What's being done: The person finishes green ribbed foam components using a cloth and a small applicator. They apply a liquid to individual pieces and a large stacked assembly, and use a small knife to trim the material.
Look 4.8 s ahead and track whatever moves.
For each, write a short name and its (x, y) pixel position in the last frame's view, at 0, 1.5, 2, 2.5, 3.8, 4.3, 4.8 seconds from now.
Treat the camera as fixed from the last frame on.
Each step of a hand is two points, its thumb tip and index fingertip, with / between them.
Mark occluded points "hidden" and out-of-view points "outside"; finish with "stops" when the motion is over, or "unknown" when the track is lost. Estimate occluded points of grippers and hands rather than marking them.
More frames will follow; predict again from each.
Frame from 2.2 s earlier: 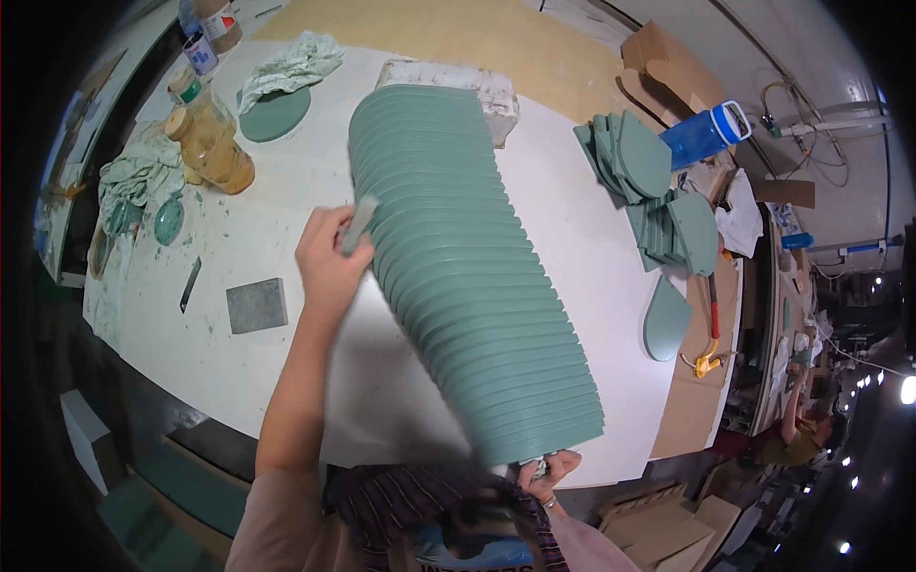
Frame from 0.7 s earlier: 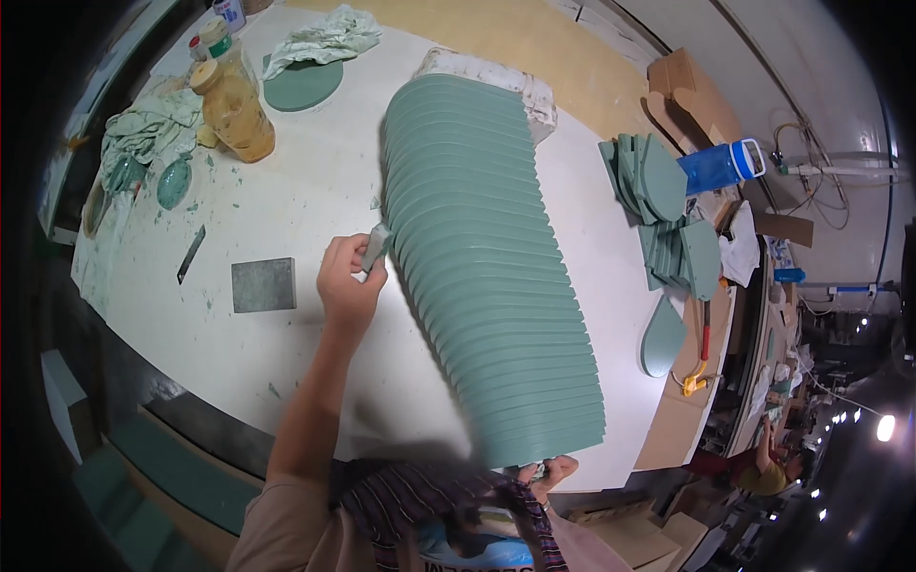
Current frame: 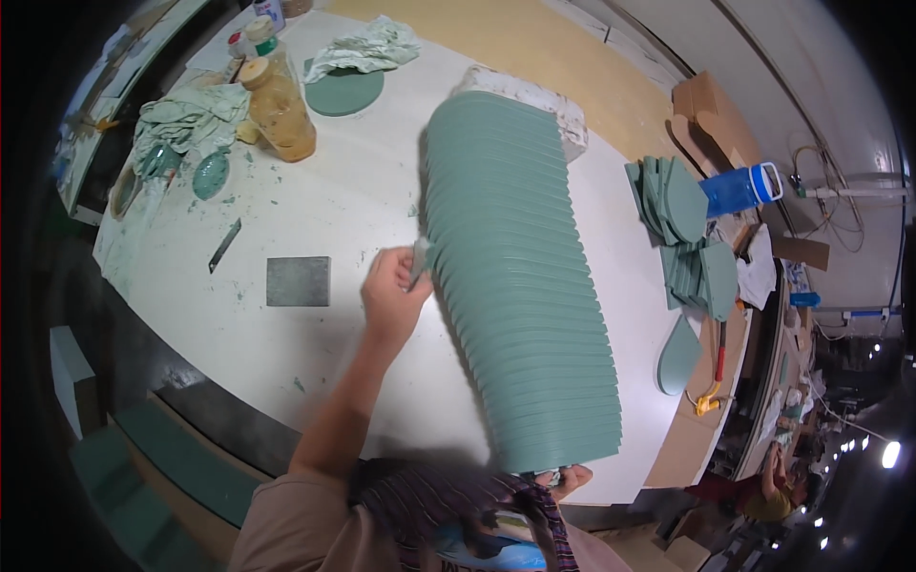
small grey-green sanding block: (419, 260) (399, 282) (226, 266) (126, 199) hidden hidden hidden
crumpled white wiping cloth: (550, 478) (550, 473) (551, 469) (512, 482) (322, 410) (518, 438) (567, 440)
left hand: (422, 272)/(414, 254) (399, 295)/(396, 274) (220, 273)/(225, 267) (126, 211)/(120, 198) (297, 407)/(317, 402) (509, 421)/(541, 410) (560, 423)/(589, 420)
right hand: (550, 470)/(567, 461) (544, 468)/(564, 460) (552, 463)/(565, 458) (528, 481)/(539, 480) (366, 390)/(358, 378) (558, 455)/(621, 446) (557, 447)/(592, 412)

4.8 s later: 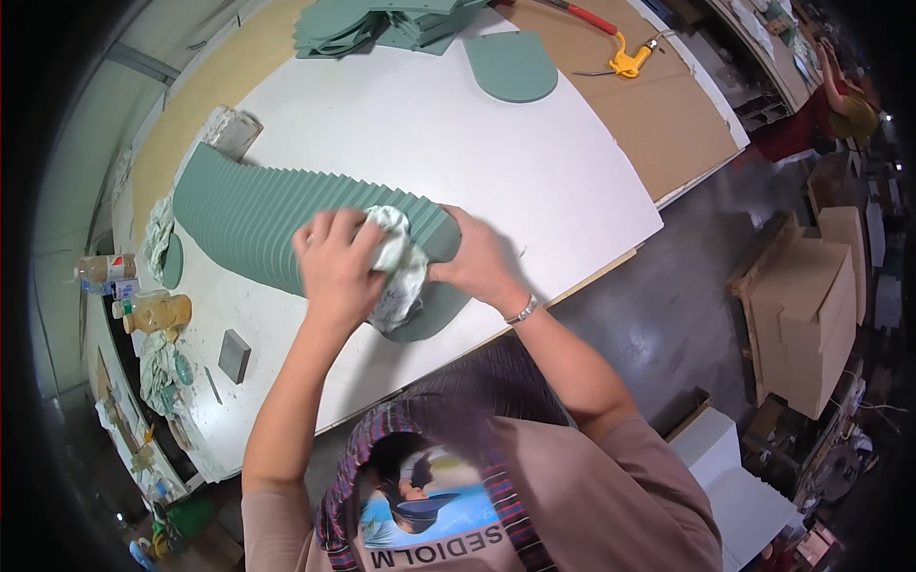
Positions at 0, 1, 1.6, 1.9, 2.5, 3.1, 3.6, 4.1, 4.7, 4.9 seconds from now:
crumpled white wiping cloth: (396, 265) (380, 277) (350, 247) (368, 270) (405, 246) (419, 265) (431, 247) (358, 329) (385, 276) (397, 261)
left hand: (371, 260)/(380, 232) (352, 263)/(369, 241) (316, 228)/(326, 185) (374, 293)/(372, 250) (380, 242)/(383, 220) (399, 261)/(413, 232) (414, 255)/(414, 233) (355, 316)/(345, 317) (383, 270)/(384, 255) (391, 256)/(397, 233)

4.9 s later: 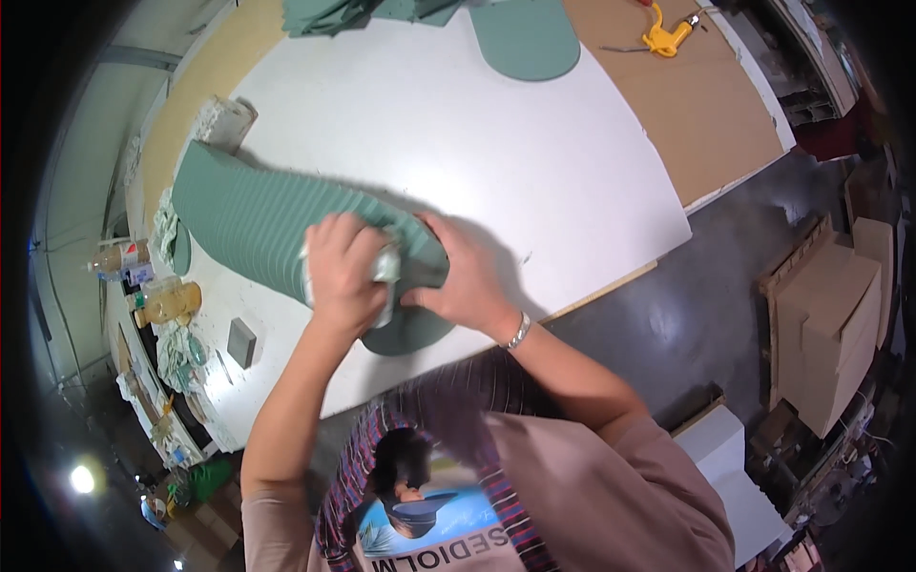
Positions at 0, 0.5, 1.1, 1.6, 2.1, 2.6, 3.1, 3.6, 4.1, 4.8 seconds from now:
crumpled white wiping cloth: (384, 272) (327, 312) (388, 284) (384, 299) (384, 318) (317, 360) (313, 329) (420, 369) (294, 329) (350, 271)
left hand: (379, 264)/(382, 243) (324, 305)/(308, 295) (400, 301)/(399, 279) (398, 314)/(395, 298) (396, 314)/(395, 299) (329, 355)/(315, 344) (327, 337)/(318, 324) (444, 423)/(423, 401) (369, 409)/(361, 379) (326, 281)/(322, 262)
right hand: (404, 297)/(423, 217) (408, 295)/(425, 213) (405, 295)/(428, 210) (417, 289)/(437, 212) (425, 284)/(429, 213) (411, 295)/(432, 211) (412, 293)/(425, 211) (397, 295)/(407, 218) (416, 282)/(429, 218) (402, 299)/(416, 215)

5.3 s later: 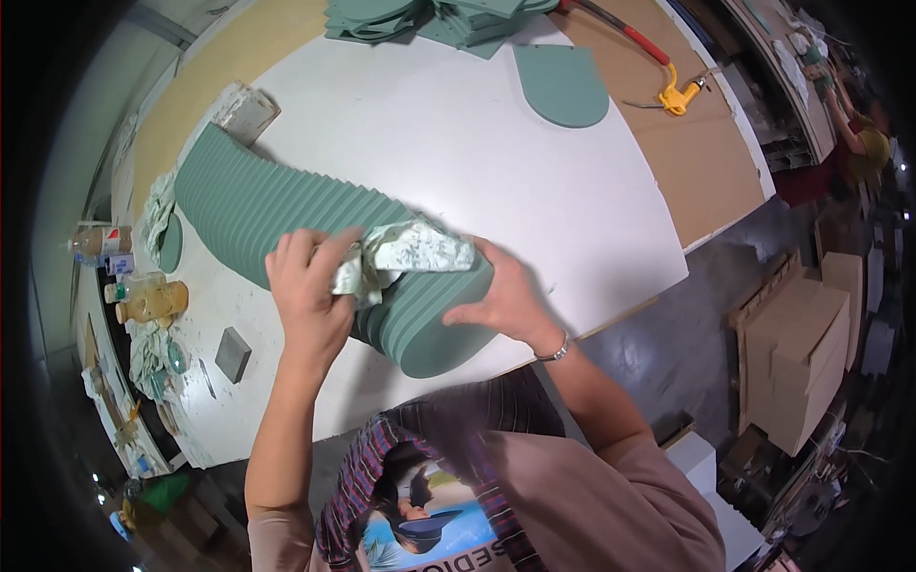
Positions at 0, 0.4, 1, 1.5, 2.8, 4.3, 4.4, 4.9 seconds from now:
crumpled white wiping cloth: (398, 257) (328, 355) (291, 342) stops
yellow sponge applicator: hidden hidden (168, 322) (166, 324) (255, 416) (170, 373) stops
left hand: (338, 286)/(351, 251) (321, 374)/(315, 352) (181, 360)/(179, 355) (171, 326)/(163, 317) (211, 404)/(214, 398) (172, 402)/(174, 402) (172, 402)/(173, 403) (177, 396)/(178, 396)
right hand: (442, 322)/(456, 240) (448, 314)/(454, 232) (476, 304)/(481, 232) (481, 308)/(502, 236) (262, 423)/(249, 403) (175, 376)/(172, 370) stops

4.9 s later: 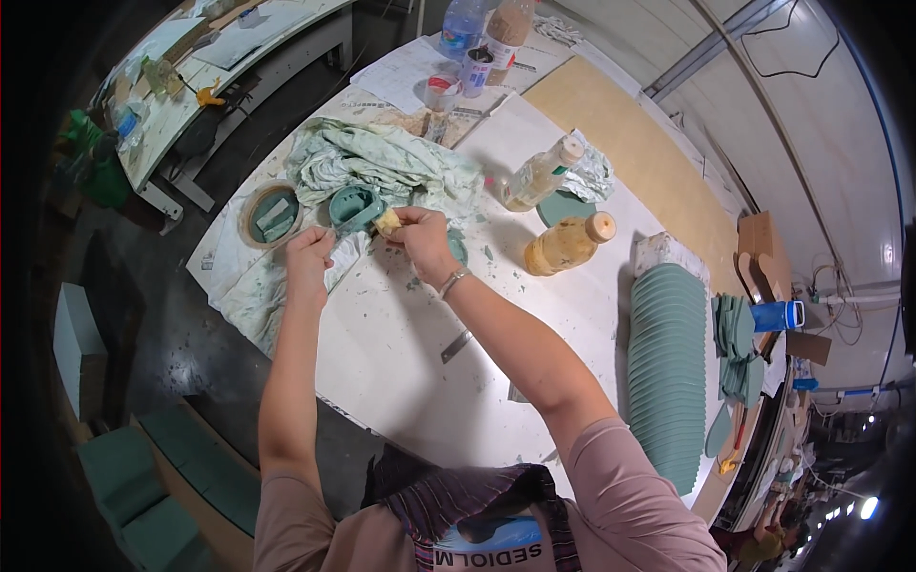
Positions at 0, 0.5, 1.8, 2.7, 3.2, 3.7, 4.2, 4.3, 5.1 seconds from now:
yellow sponge applicator: (386, 222) (389, 221) (509, 378) (470, 400) (338, 315) (347, 324) stops
thin metal knife blade: (455, 346) (455, 346) (463, 330) (440, 330) (304, 291) (313, 308) (331, 314) stops
left hand: (332, 234)/(334, 236) (313, 225)/(315, 226) (437, 344)/(443, 337) (422, 343)/(423, 333) (288, 309)/(288, 302) (306, 328)/(309, 318) (308, 332)/(317, 319) stops
right hand: (386, 232)/(382, 215) (386, 229)/(386, 222) (527, 379)/(499, 367) (476, 409)/(470, 393) (344, 322)/(349, 313) (348, 332)/(360, 327) (343, 330)/(361, 319) (342, 330)/(358, 321) (346, 326)/(351, 327)

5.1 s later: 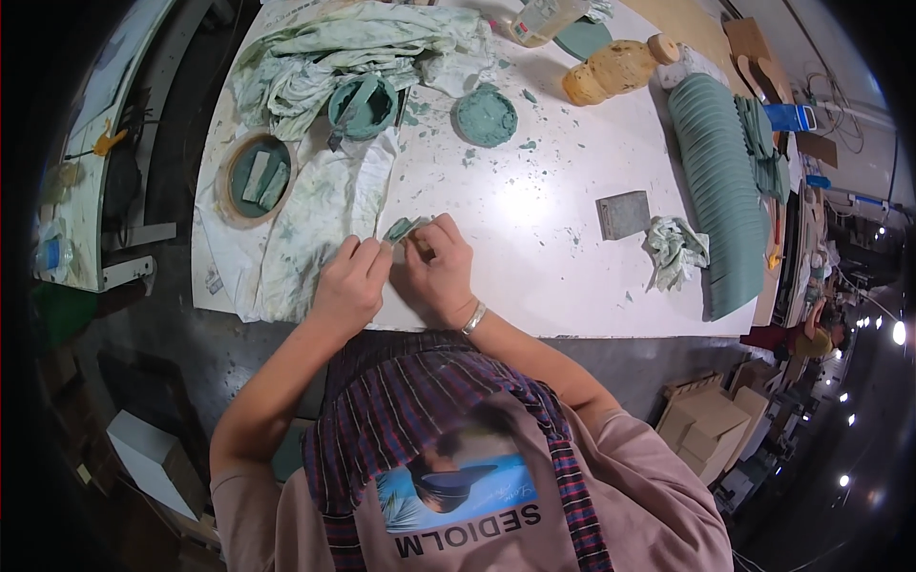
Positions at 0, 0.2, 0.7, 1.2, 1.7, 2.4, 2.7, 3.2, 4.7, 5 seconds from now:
yellow sponge applicator: (408, 233) (405, 234) (406, 234) (407, 231) (407, 231) (412, 230) (411, 228) (411, 230) (461, 227) (459, 225)
thin metal knife blade: (404, 235) (402, 237) (400, 237) (411, 227) (413, 226) (414, 224) (418, 221) (399, 231) (426, 271) (426, 271)
left hand: (376, 270)/(386, 247) (374, 276)/(384, 252) (371, 277)/(378, 255) (382, 260)/(388, 241) (382, 260)/(388, 245) (385, 256)/(392, 239) (386, 248)/(394, 236) (370, 261)/(376, 250) (361, 223)/(357, 222) (324, 226)/(321, 225)
right hand: (410, 242)/(418, 239) (410, 242)/(416, 239) (413, 241)/(417, 242) (409, 242)/(414, 240) (412, 243)/(416, 239) (410, 242)/(414, 239) (409, 241)/(414, 239) (416, 236)/(422, 236) (465, 239)/(467, 216) (465, 238)/(464, 213)

